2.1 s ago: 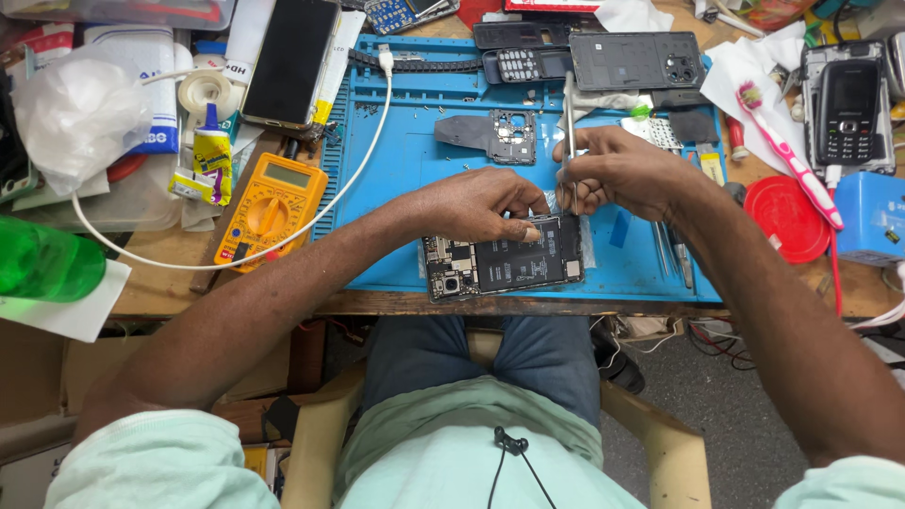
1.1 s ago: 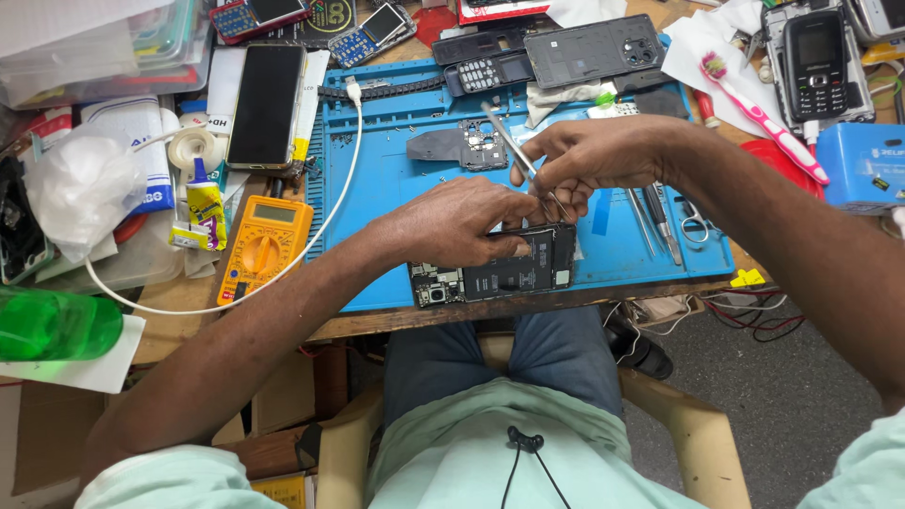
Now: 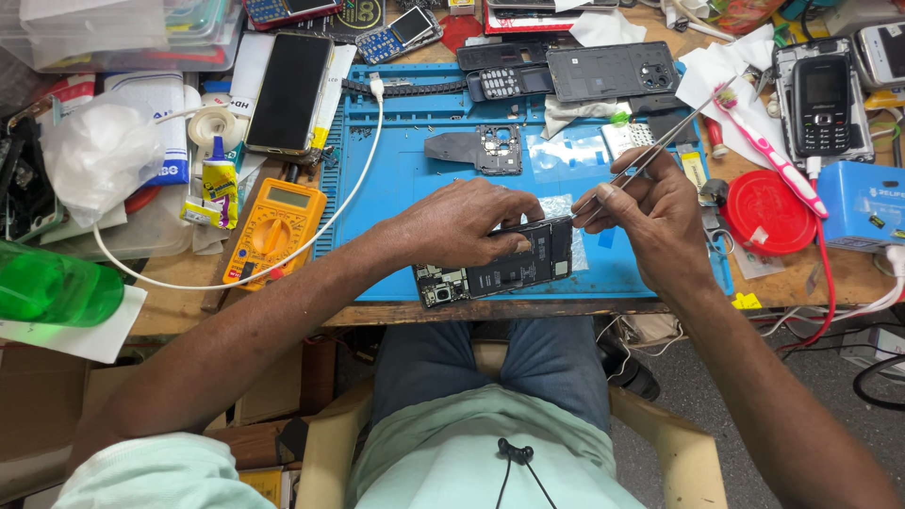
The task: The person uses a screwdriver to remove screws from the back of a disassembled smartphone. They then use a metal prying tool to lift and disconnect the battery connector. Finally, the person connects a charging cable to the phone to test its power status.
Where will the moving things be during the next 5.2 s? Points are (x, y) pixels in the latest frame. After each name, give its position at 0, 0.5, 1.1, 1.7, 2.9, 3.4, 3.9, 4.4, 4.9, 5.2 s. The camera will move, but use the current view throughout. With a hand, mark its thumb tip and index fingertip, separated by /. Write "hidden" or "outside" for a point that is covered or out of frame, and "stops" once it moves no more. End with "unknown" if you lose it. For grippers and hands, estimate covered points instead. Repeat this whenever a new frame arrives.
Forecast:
opened smartphone with exposed battery: (495, 264) (498, 269) (504, 267) (511, 276) (518, 284) (516, 290) (510, 294) (496, 300) stops
metal tweezers: (651, 153) (619, 160) (643, 172) (652, 269) (640, 260) (682, 259) (675, 258) (642, 305) (710, 255) (570, 235)
small black plastic speaker cover: (561, 246) (566, 258) (573, 248) (537, 210) (535, 210) (541, 219) (541, 227) (538, 233) stops
left hand: (523, 249)/(535, 224) (526, 253)/(543, 229) (529, 247)/(539, 226) (512, 237)/(517, 184) (510, 244)/(513, 194) (514, 248)/(526, 197) (512, 252)/(525, 199) (507, 252)/(530, 206) stops
right hand: (602, 189)/(614, 169) (605, 189)/(600, 172) (626, 181)/(633, 162) (583, 238)/(584, 223) (596, 244)/(602, 226) (610, 240)/(608, 229) (594, 247)/(588, 233) (577, 263)/(578, 251) (640, 228)/(621, 228) (545, 261)/(554, 224)

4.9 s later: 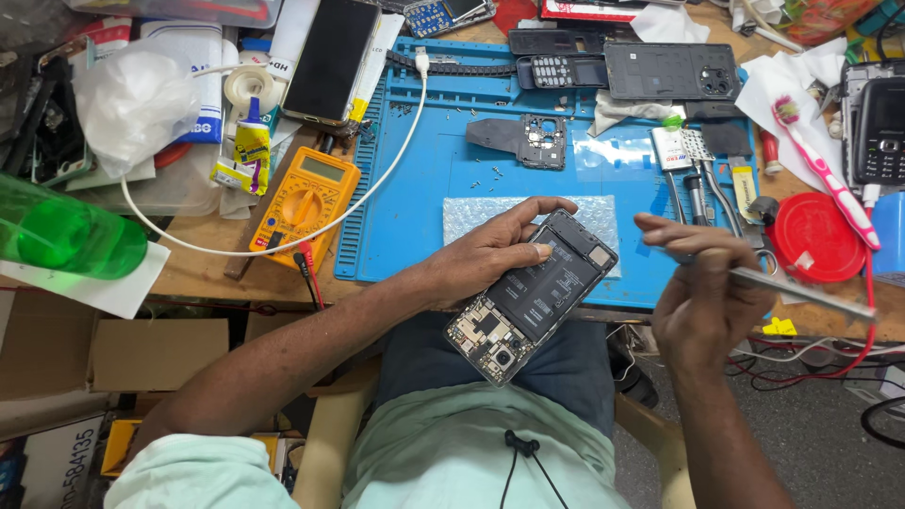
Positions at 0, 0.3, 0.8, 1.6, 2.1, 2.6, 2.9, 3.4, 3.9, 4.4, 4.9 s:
opened smartphone with exposed battery: (530, 297) (533, 300) (529, 300) (531, 302) (528, 301) (530, 307) (529, 308) (531, 309) (535, 288) (403, 217) (466, 224)
metal tweezers: (771, 281) (611, 243) (609, 272) (692, 185) (650, 217) (566, 251) (553, 259) (626, 194) (682, 235) (595, 284) (624, 276)
small black plastic speaker cover: (583, 239) (582, 238) (598, 224) (623, 202) (625, 219) hidden hidden hidden (630, 222) stops
bubble wrap sheet: (509, 226) (509, 226) (509, 226) (509, 226) (509, 226) (509, 226) (509, 226) (509, 226) (509, 226) (553, 218) (518, 213)
left hand: (543, 251)/(567, 205) (547, 252)/(571, 207) (550, 256)/(573, 213) (552, 257)/(565, 233) (551, 257)/(562, 238) (552, 264)/(560, 241) (557, 269)/(565, 239) (555, 267)/(567, 240) (574, 252)/(590, 224) (449, 182)/(460, 169) (513, 198)/(522, 177)
right hand: (696, 244)/(674, 242) (582, 266)/(595, 229) (596, 237)/(600, 231) (645, 206)/(635, 226) (637, 223)/(639, 214) (586, 249)/(584, 235) (575, 257)/(592, 242) (612, 229)/(606, 241) (690, 242)/(697, 210) (598, 288)/(590, 234) (627, 284)/(603, 233)

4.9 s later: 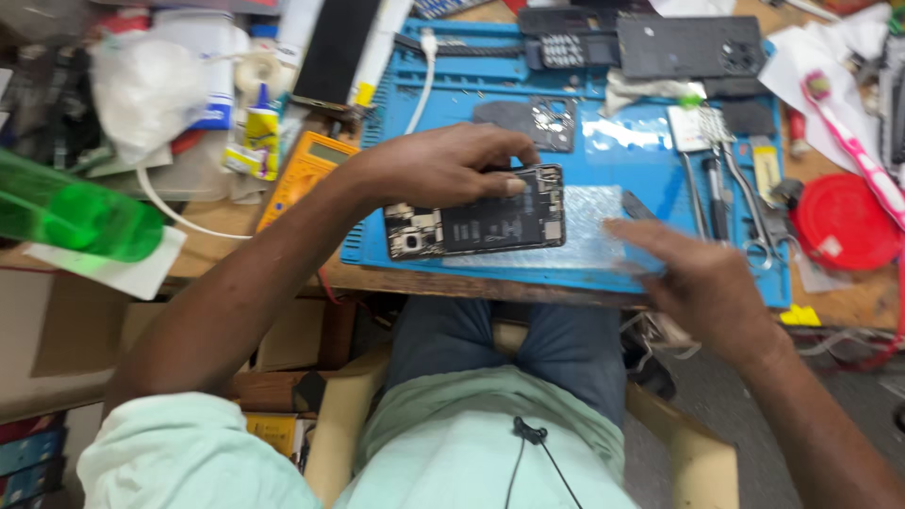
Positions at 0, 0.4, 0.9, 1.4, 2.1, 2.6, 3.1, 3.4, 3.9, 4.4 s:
opened smartphone with exposed battery: (475, 215) (540, 242) (516, 237) (518, 236) (516, 238) (517, 238) (516, 240) (515, 240) (516, 242) (509, 250)
metal tweezers: (633, 269) (678, 206) hidden hidden (678, 272) stops
left hand: (522, 189)/(532, 168) (560, 239)/(561, 201) (539, 299)/(550, 243) (539, 298)/(551, 245) (540, 296)/(551, 244) (538, 297)/(550, 246) (534, 295)/(551, 248) (537, 297)/(550, 248) (533, 286)/(551, 248) (464, 286)/(440, 199)
right hand: (638, 277)/(614, 225) (698, 231)/(705, 204) (596, 220)/(593, 212) (606, 223)/(593, 208) (595, 229)/(597, 216) (600, 214)/(590, 207) (598, 215)/(593, 206) (598, 215)/(591, 206) (622, 238)/(587, 219) (613, 228)/(583, 202)

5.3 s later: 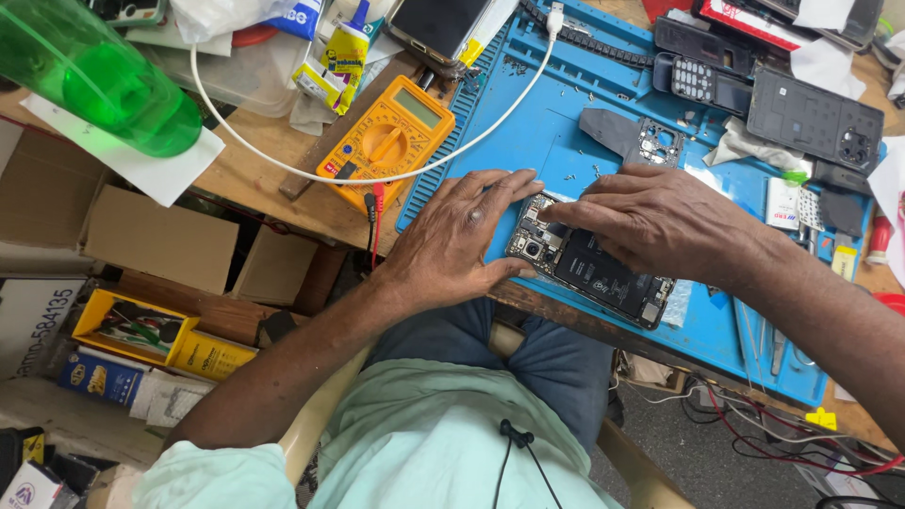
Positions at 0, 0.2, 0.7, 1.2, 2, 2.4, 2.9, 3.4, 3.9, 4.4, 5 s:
right hand: (602, 242)/(539, 207) (594, 242)/(521, 202) (583, 237)/(589, 225) (586, 223)/(591, 215) (697, 289)/(695, 263) (697, 293)/(691, 265) (702, 302)/(687, 277) (706, 294)/(691, 268) (718, 284)/(720, 254) (671, 266)/(675, 268) (641, 233)/(636, 207)

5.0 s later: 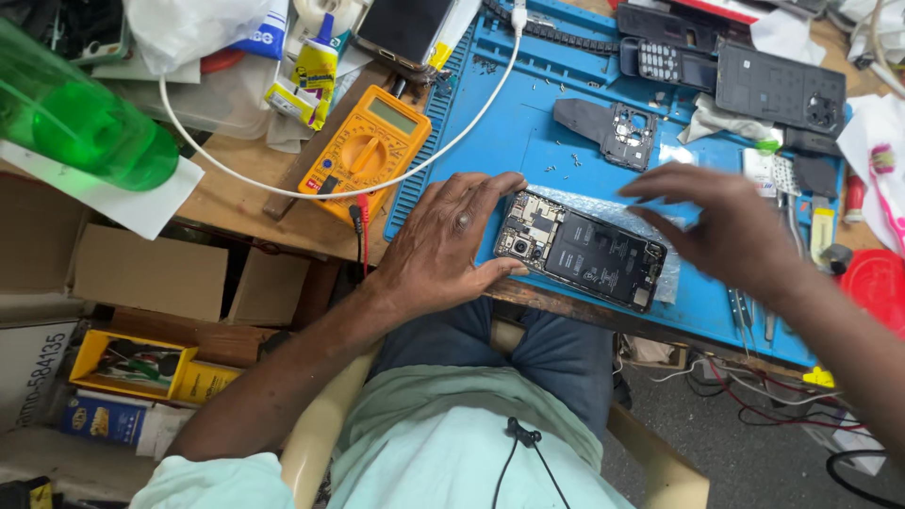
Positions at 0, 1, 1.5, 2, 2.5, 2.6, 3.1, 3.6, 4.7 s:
opened smartphone with exposed battery: (580, 252) (568, 258) (564, 251) (628, 216) (628, 228) (623, 232) (621, 233) (619, 234) (615, 224)
left hand: (518, 273)/(513, 178) (515, 276)/(510, 179) (515, 273)/(512, 176) (576, 238)/(606, 87) (619, 208)/(625, 169) (617, 209)/(625, 169) (616, 215)/(615, 172) (617, 218)/(613, 173) (608, 209)/(603, 169)
right hand: (620, 224)/(613, 198) (609, 246)/(564, 224) (593, 244)/(564, 223) (646, 189)/(623, 190) (657, 197)/(642, 197) (656, 196)/(639, 196) (653, 217)/(661, 169) (644, 218)/(647, 158) (653, 215)/(648, 152)

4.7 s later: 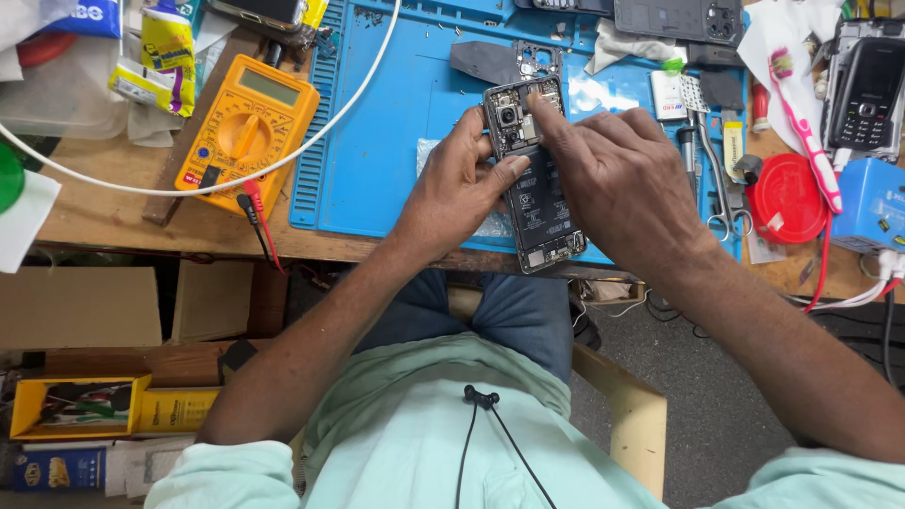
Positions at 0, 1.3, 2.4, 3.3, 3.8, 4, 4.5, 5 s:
right hand: (565, 158)/(540, 93) (577, 150)/(525, 91) (548, 136)/(560, 85) (531, 147)/(541, 100) (528, 148)/(541, 101) (554, 136)/(543, 108) (562, 146)/(556, 121) (561, 148)/(553, 122)

